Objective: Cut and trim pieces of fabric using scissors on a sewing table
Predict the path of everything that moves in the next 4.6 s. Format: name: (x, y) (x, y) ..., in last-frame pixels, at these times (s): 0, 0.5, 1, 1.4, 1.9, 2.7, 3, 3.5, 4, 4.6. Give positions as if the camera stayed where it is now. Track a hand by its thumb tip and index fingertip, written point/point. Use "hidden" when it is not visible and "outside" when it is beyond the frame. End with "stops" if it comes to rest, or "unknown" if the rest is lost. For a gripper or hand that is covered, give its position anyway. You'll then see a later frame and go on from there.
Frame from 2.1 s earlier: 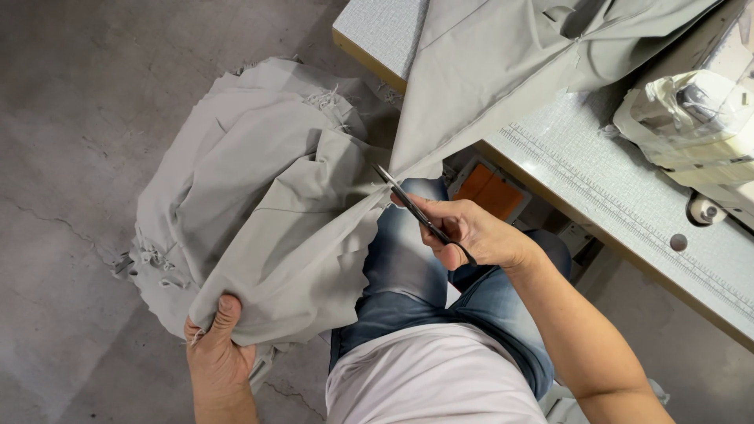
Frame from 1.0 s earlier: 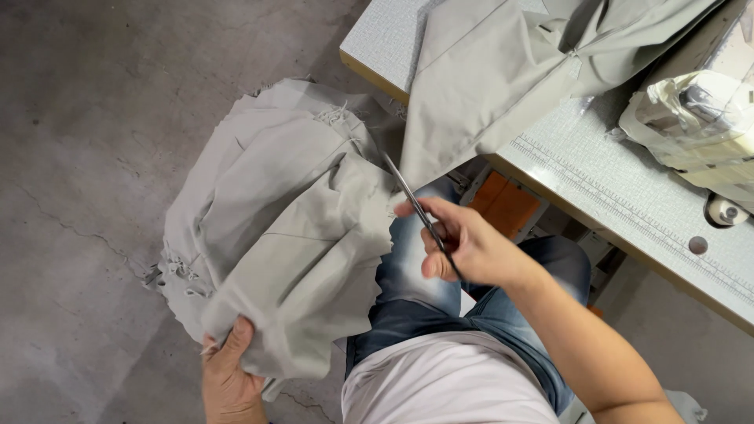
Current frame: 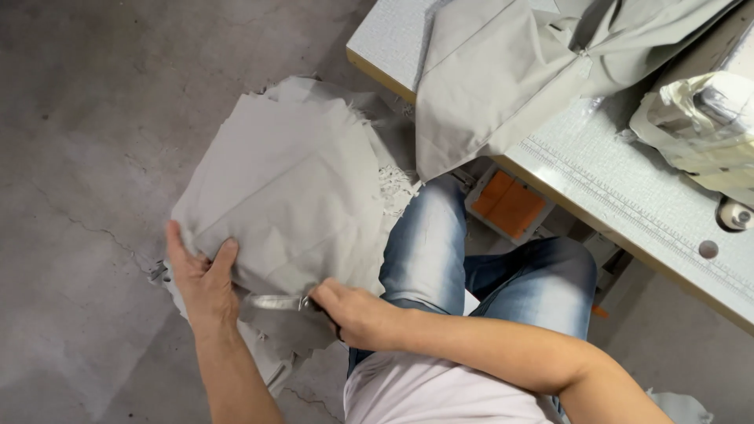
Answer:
black-handled scissors: (304, 304) (440, 219) (497, 217) (453, 243) (431, 254) (449, 263) (430, 236) (434, 257) (572, 202) (306, 301)
light gray fabric piece: (489, 88) (489, 88) (478, 121) (427, 172) (404, 183) (302, 275) (300, 280) (300, 273) (389, 188) (289, 192)
left hand: (229, 240)/(170, 224) (239, 265)/(235, 253) (412, 183)/(438, 188) (384, 204)/(428, 226) (353, 209)/(352, 217) (239, 306)/(235, 276) (246, 311)/(238, 284) (264, 279)/(262, 265) (346, 119)/(350, 122) (212, 196)/(158, 181)
right hand: (336, 320)/(311, 299) (427, 216)/(445, 191) (458, 211)/(482, 200) (417, 253)/(431, 236) (404, 265)/(414, 242) (474, 300)/(422, 248) (438, 268)/(405, 220) (426, 340)/(418, 266) (487, 222)/(516, 197) (352, 324)/(315, 288)

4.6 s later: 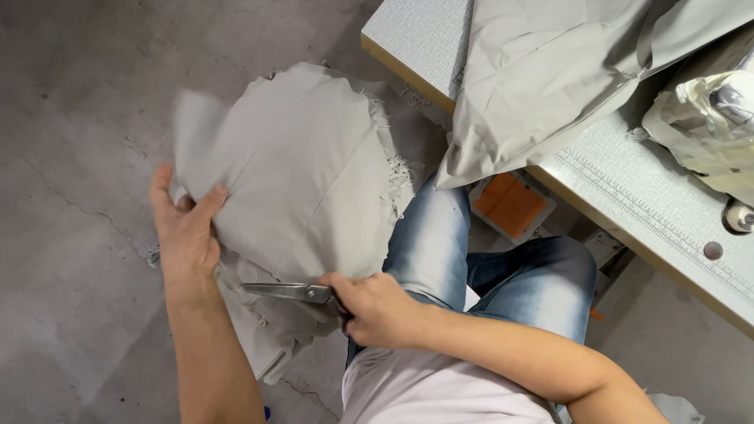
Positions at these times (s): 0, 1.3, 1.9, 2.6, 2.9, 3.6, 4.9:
black-handled scissors: (311, 293) (540, 215) (535, 193) (543, 215) (526, 221) (401, 280) (445, 261)
light gray fabric piece: (300, 183) (278, 208) stops
light gray fabric piece: (536, 88) (569, 74) (466, 211) (490, 225) (489, 232) (322, 254) (344, 237)
left hand: (222, 184)/(166, 166) (491, 156)/(439, 127) (429, 272)/(441, 244) (392, 218)/(453, 239) (403, 223)/(485, 240) (238, 253)/(227, 223) (361, 225)/(346, 208)
right hand: (356, 318)/(321, 281) (505, 218)/(520, 202) (485, 211)/(502, 185) (489, 223)/(508, 204) (477, 234)/(499, 198) (410, 346)/(380, 269) (410, 271)/(421, 253)

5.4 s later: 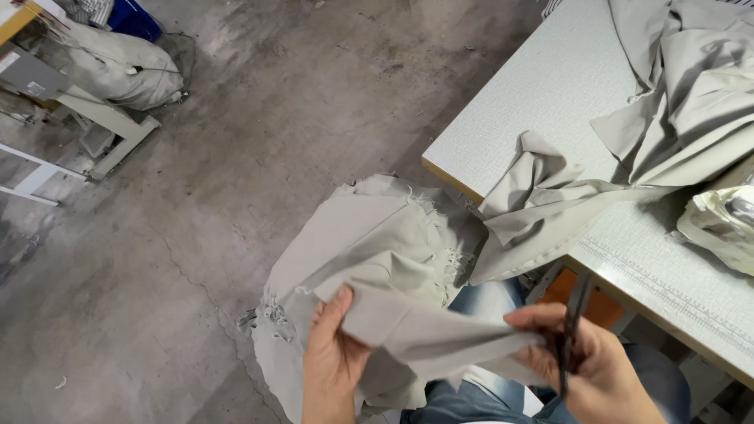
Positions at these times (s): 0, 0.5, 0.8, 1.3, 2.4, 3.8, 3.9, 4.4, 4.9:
black-handled scissors: (571, 324) (505, 262) (395, 351) (385, 370) (502, 251) (475, 358) (464, 362) (468, 384) (491, 316)
light gray fabric piece: (412, 327) (342, 216) (351, 266) (359, 266) (354, 272) stops
light gray fabric piece: (540, 210) (540, 210) (540, 210) (540, 210) (548, 205) (491, 271) (481, 278) (393, 305) (393, 311)
left hand: (346, 292)/(348, 285) (286, 220)/(285, 183) (307, 290)/(299, 277) (342, 346)/(272, 327) (515, 311)/(514, 305) (454, 276)/(471, 278) (427, 275)/(435, 273) (341, 323)/(336, 304) (337, 341)/(334, 317)
right hand: (525, 353)/(513, 323) (477, 266)/(467, 250) (433, 352)/(406, 338) (423, 368)/(390, 335) (550, 295)/(521, 234) (490, 374)/(480, 356) (468, 368)/(469, 366) outside/(439, 355) (498, 347)/(470, 294)

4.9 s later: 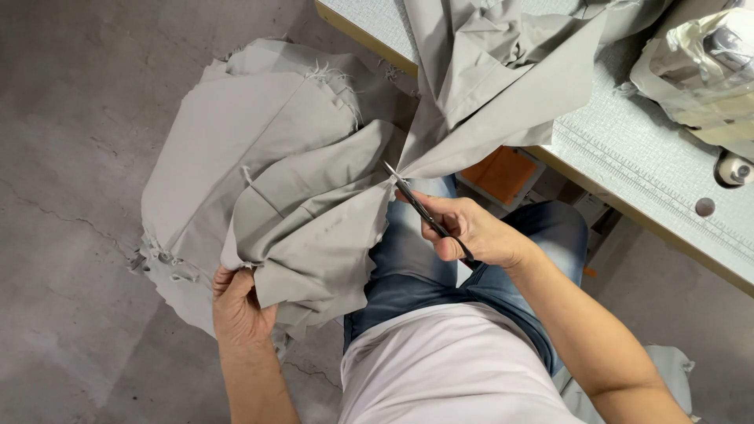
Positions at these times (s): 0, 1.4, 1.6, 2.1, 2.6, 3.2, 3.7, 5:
black-handled scissors: (428, 217) (426, 331) (473, 289) (353, 246) (300, 292) (527, 148) (494, 249) (438, 190)
light gray fabric piece: (316, 226) (384, 237) (384, 225) (246, 120) (268, 195) (266, 187) stops
light gray fabric piece: (501, 82) (501, 82) (501, 82) (501, 82) (501, 82) (501, 82) (481, 105) (308, 215)
left hand: (257, 271)/(245, 246) (362, 239)/(348, 227) (348, 193)/(357, 203) (152, 164)/(109, 134) (195, 235)/(154, 226) (408, 246)/(413, 238) (415, 149)/(462, 153) (248, 241)/(232, 227)
right hand: (438, 253)/(402, 193) (424, 342)/(407, 324) (445, 290)/(438, 284) (342, 255)/(331, 224) (300, 309)/(291, 273) (513, 158)/(544, 123) (466, 249)/(477, 253) (429, 242)/(412, 169)

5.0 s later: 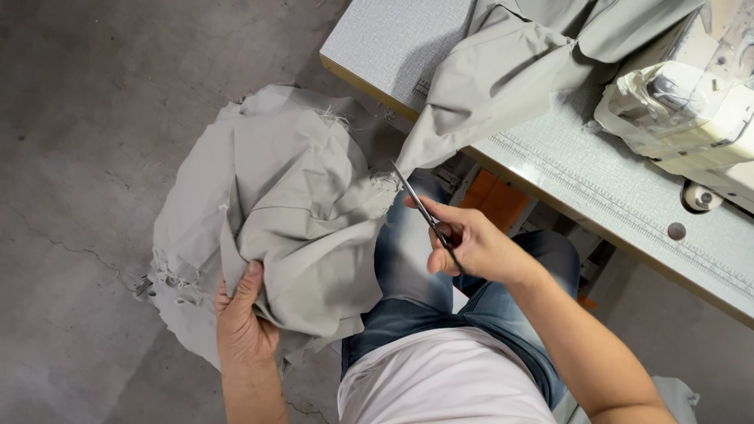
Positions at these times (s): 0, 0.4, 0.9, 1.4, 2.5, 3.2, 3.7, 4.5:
black-handled scissors: (428, 218) (446, 271) (451, 272) (328, 280) (526, 217) (420, 285) (406, 218) (407, 314)
light gray fabric piece: (309, 241) (346, 212) (280, 153) (293, 209) (228, 165) stops
light gray fabric piece: (489, 88) (489, 88) (489, 88) (489, 88) (495, 126) (305, 250) (293, 265) (301, 278)
left hand: (252, 266)/(237, 253) (353, 242)/(344, 232) (165, 101)/(170, 85) (199, 242)/(196, 243) (397, 244)/(450, 265) (236, 288)/(218, 257) (232, 305)/(219, 274) (282, 309)/(264, 282)
right hand: (420, 266)/(404, 199) (418, 279)/(431, 247) (419, 273)/(430, 240) (339, 299)/(338, 283) (469, 227)/(492, 230) (423, 340)/(396, 256) (426, 251)/(372, 206) (392, 389)/(378, 295)

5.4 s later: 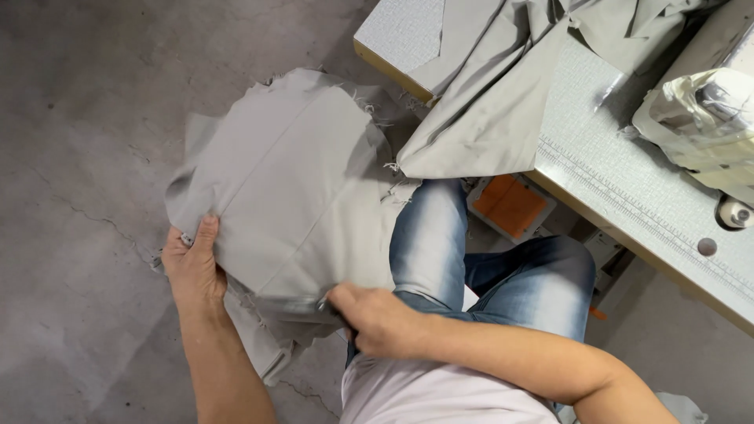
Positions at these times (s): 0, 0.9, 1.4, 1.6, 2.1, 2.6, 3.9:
black-handled scissors: (320, 306) (548, 184) (470, 264) (437, 273) (457, 240) (427, 220) (419, 299)
light gray fabric piece: (295, 194) (141, 278) stops
light gray fabric piece: (489, 106) (490, 114) (452, 168) (429, 179) (323, 220) (308, 245) (332, 120)
left hand: (212, 213)/(199, 203) (434, 216)/(453, 227) (395, 154)/(392, 146) (381, 201)/(379, 190) (269, 256)/(256, 228) (230, 288)/(224, 265) (188, 100)/(175, 65)
right hand: (356, 331)/(330, 304) (505, 179)/(523, 182) (435, 263)/(448, 248) (409, 276)/(416, 264) (482, 287)/(432, 222) (433, 260)/(401, 209) (427, 275)/(405, 251)

